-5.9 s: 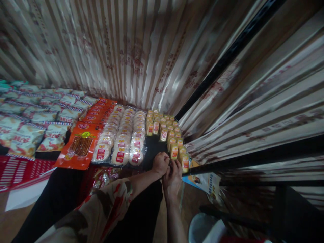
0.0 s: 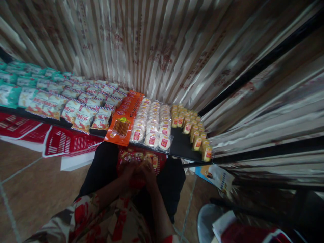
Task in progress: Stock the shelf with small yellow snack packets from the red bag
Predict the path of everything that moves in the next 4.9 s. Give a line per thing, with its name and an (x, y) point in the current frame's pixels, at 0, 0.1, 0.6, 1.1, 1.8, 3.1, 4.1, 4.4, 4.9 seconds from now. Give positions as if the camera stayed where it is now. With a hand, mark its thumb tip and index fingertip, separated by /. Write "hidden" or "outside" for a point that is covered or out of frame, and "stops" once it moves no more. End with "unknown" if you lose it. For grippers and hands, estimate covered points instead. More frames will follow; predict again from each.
small yellow snack packet: hidden hidden hidden hidden hidden (147, 164) (176, 150) (182, 146) (186, 140)
right hand: (142, 166)/(144, 161) (142, 166)/(144, 162) (143, 165)/(144, 162) (144, 166)/(144, 162) (143, 166)/(142, 162) (146, 167)/(146, 164) (178, 156)/(177, 153) (184, 152)/(185, 150) (186, 149)/(186, 144)

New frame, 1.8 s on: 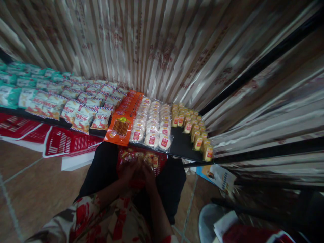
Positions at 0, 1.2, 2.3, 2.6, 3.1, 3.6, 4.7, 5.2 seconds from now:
small yellow snack packet: hidden (147, 164) (176, 150) (183, 146) (186, 140) (187, 136) (190, 131) (191, 131)
right hand: (143, 166)/(142, 162) (146, 168)/(146, 165) (178, 156)/(178, 153) (184, 152)/(185, 150) (186, 148)/(186, 144) (185, 147)/(185, 140) (186, 143)/(188, 136) (186, 143)/(188, 137)

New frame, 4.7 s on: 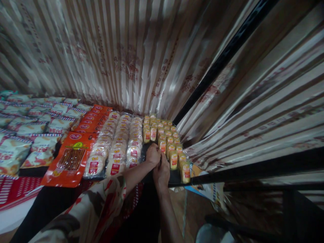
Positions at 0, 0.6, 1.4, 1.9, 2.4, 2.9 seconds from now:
right hand: (159, 161)/(160, 152) (158, 161)/(161, 152) (158, 161)/(161, 151) (163, 159)/(164, 150) (164, 148)/(163, 138) (166, 149)/(164, 139)

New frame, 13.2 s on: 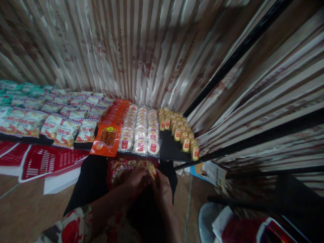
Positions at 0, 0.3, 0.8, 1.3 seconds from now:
small yellow snack packet: (151, 170) (164, 165) (175, 152) (179, 144)
left hand: (151, 173)/(149, 172) (161, 166)/(160, 164) (172, 154)/(173, 151) (178, 148)/(179, 145)
right hand: (153, 177)/(155, 170) (164, 169)/(167, 164) (175, 154)/(177, 151) (178, 146)/(181, 144)

